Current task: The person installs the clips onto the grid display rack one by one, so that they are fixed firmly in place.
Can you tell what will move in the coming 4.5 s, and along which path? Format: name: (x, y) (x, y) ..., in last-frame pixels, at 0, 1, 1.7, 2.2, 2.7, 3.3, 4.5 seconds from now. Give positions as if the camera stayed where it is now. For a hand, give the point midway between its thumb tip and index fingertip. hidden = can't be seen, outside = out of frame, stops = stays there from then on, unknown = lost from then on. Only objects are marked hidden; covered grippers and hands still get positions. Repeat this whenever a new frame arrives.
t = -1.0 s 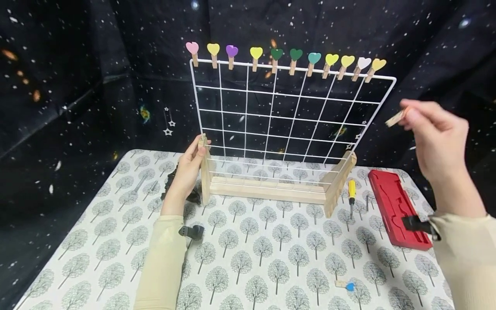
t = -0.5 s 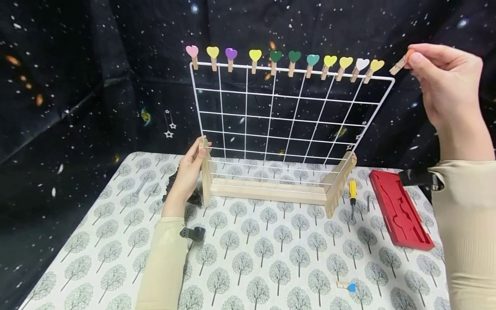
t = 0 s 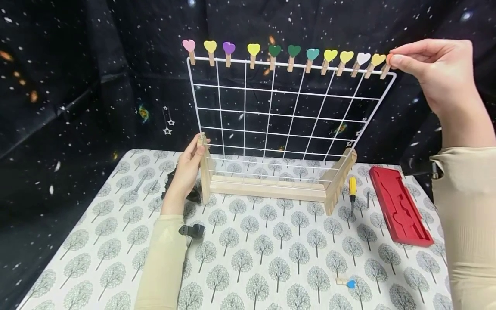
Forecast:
wooden clip with blue heart: (346, 282) (346, 282) (346, 282) (346, 282) (348, 282) (346, 280) (373, 156)
right hand: (387, 57) (385, 60) (391, 87) (342, 201) (346, 279) (342, 278) (372, 150)

